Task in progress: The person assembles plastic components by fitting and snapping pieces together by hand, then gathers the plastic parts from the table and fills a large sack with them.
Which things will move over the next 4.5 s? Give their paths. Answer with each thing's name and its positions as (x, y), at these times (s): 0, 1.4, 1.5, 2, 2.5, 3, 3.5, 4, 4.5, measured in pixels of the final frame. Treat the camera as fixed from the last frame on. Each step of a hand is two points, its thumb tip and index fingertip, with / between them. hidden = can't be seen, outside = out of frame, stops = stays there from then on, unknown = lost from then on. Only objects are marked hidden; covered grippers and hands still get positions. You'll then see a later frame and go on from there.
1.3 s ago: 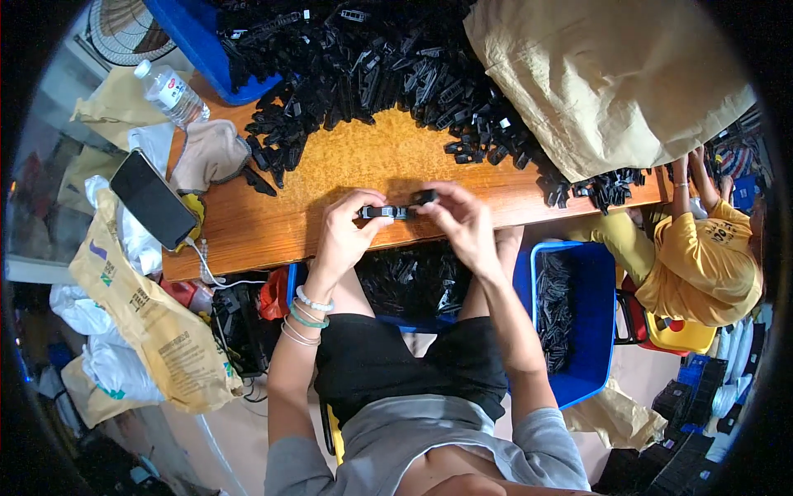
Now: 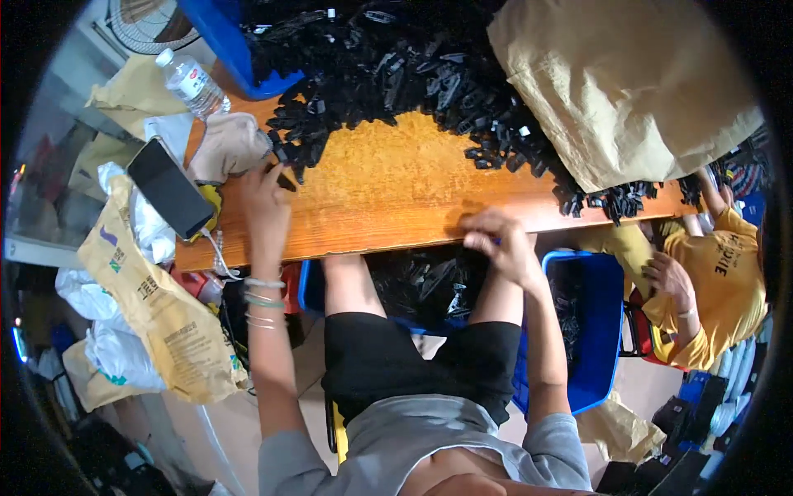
long black plastic clip: (284, 181) (423, 230) hidden hidden hidden hidden hidden hidden hidden
long black plastic clip: hidden hidden hidden (283, 175) (401, 217) (408, 217) hidden hidden hidden
small black plastic cap: (475, 153) (475, 153) (475, 153) (473, 162) (460, 194) (432, 213) hidden hidden hidden
long black plastic clip: hidden hidden hidden hidden hidden hidden hidden (353, 188) (421, 196)
left hand: (287, 189)/(291, 170) (399, 214)/(395, 203) (337, 180)/(341, 169) (287, 175)/(280, 165) (387, 221)/(390, 206) (392, 223)/(394, 208) (363, 192)/(351, 178) (346, 191)/(352, 175) (409, 202)/(409, 184)
right hand: (467, 236)/(465, 220) (444, 246)/(437, 225) (460, 228)/(455, 207) (477, 169)/(481, 152) (456, 203)/(460, 185) (434, 228)/(431, 205) (457, 265)/(444, 241) (496, 153)/(495, 146) (441, 208)/(445, 190)

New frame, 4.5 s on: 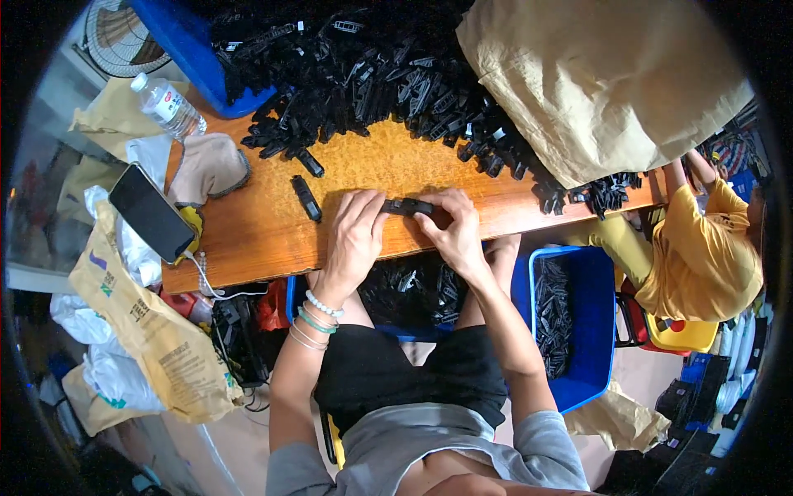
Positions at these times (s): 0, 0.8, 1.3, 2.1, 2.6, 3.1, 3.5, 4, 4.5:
long black plastic clip: (306, 198) (306, 198) (364, 203) (396, 214) (394, 217) (395, 220) (401, 223) hidden hidden
small black plastic cap: hidden hidden (490, 160) (475, 173) (417, 213) (413, 218) (414, 223) hidden hidden
long black plastic clip: (309, 161) (309, 161) (309, 161) (309, 161) (309, 161) (309, 161) (309, 161) (310, 161) (390, 205)
left hand: (384, 213)/(383, 195) (370, 220)/(383, 194) (353, 211)/(357, 192) (373, 219)/(374, 204) (379, 220)/(381, 208) (383, 225)/(386, 211) (386, 226)/(387, 214) (306, 185)/(317, 162) (395, 209)/(394, 193)
right hand: (417, 217)/(420, 197) (409, 223)/(412, 206) (478, 171)/(490, 164) (473, 181)/(477, 167) (419, 221)/(416, 203) (420, 230)/(417, 211) (422, 233)/(423, 216) (458, 240)/(459, 222) (457, 194)/(456, 180)

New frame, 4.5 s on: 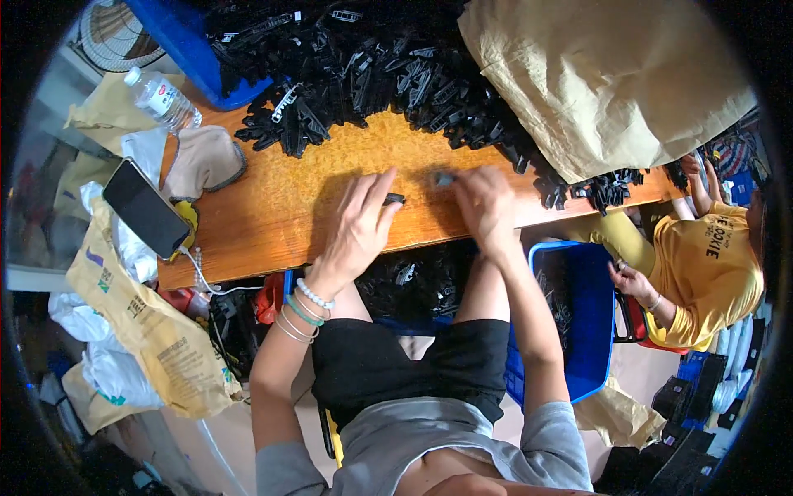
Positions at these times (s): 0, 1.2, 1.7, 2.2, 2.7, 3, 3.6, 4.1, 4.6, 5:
heap of black plastic parts: (359, 62) (359, 62) (359, 62) (333, 31) (347, 35) (341, 40) (344, 35) (353, 66) (350, 76) (349, 85)
long black plastic clip: (390, 198) (405, 224) hidden hidden hidden hidden hidden hidden hidden hidden
small black plastic cap: (444, 180) (420, 228) hidden hidden hidden hidden hidden hidden hidden hidden
left hand: (396, 202)/(395, 186) (380, 218)/(389, 191) (324, 125)/(296, 89) (362, 151)/(336, 96) (409, 230)/(435, 177) (421, 217)/(451, 184) (449, 204)/(466, 168) (456, 222)/(475, 185) (454, 226)/(476, 188) (455, 218)/(479, 184)
right hand: (459, 187)/(458, 174) (421, 244)/(428, 225) (423, 99)/(422, 67) outside (363, 19)/(385, 14) (350, 42)/(371, 32) (333, 95)/(344, 76) outside outside outside

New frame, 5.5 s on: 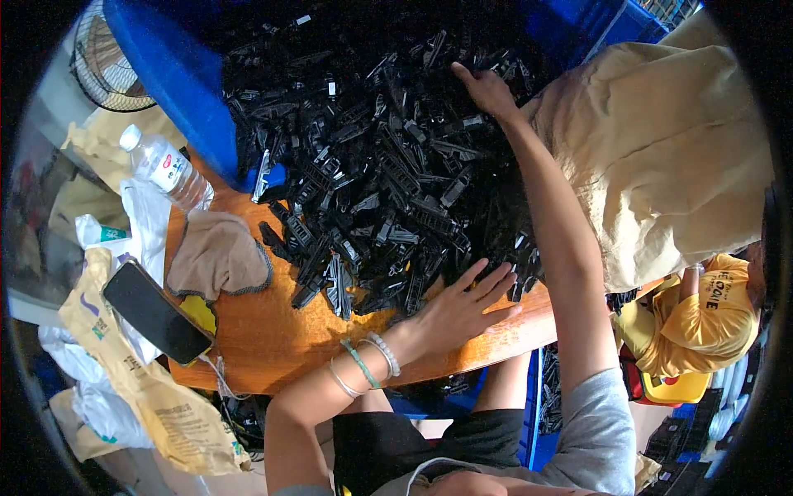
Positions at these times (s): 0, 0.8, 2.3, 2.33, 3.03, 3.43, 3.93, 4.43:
large tan sack: (650, 161) (650, 161) (650, 161) (650, 161) (650, 161) (650, 161) (641, 182) (681, 176)
heap of black plastic parts: (372, 174) (380, 194) (373, 181) stops
left hand: (488, 327)/(517, 303) (480, 332)/(507, 312) (499, 374)/(514, 357) (501, 371)/(515, 354) (410, 343)/(418, 323) (514, 339)/(528, 323) (635, 236)/(652, 176) (685, 247)/(710, 254)
right hand: (447, 64)/(470, 90) (348, 130)/(379, 138) (582, 296)/(600, 284) (581, 300)/(601, 288) (513, 268)/(516, 249) (555, 302)/(573, 283) (545, 272)/(591, 258) (584, 254)/(617, 257)

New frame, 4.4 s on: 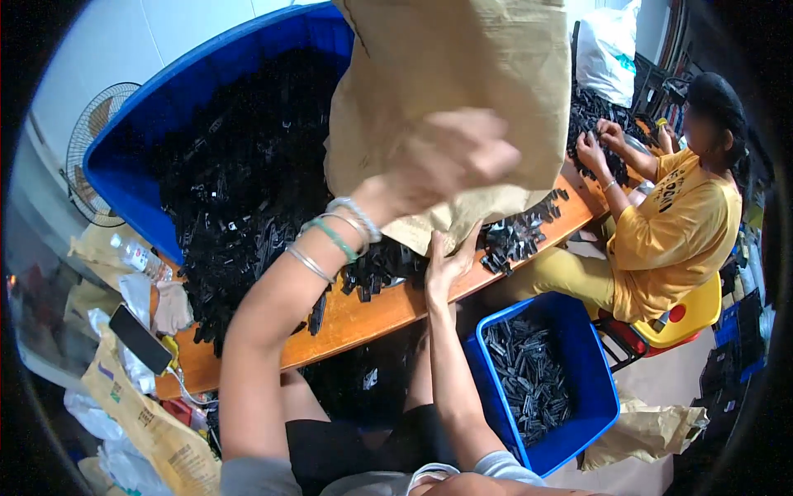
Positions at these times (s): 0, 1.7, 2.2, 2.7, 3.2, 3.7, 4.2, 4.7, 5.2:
large tan sack: (452, 105) (390, 193) (387, 223) stops
left hand: (481, 163)/(505, 146) (413, 319)/(425, 285) (421, 301)/(417, 258) (419, 314)/(414, 262) (411, 316)/(411, 268) (402, 317)/(406, 266) (398, 318)/(401, 263) stops
right hand: (434, 231)/(480, 219) (412, 215)/(449, 193) (438, 239)/(462, 211) (444, 285)/(464, 262) (376, 409)/(379, 411) (389, 398)/(387, 403) (388, 393)/(387, 394) (392, 391)/(392, 392) (392, 389)/(395, 385)

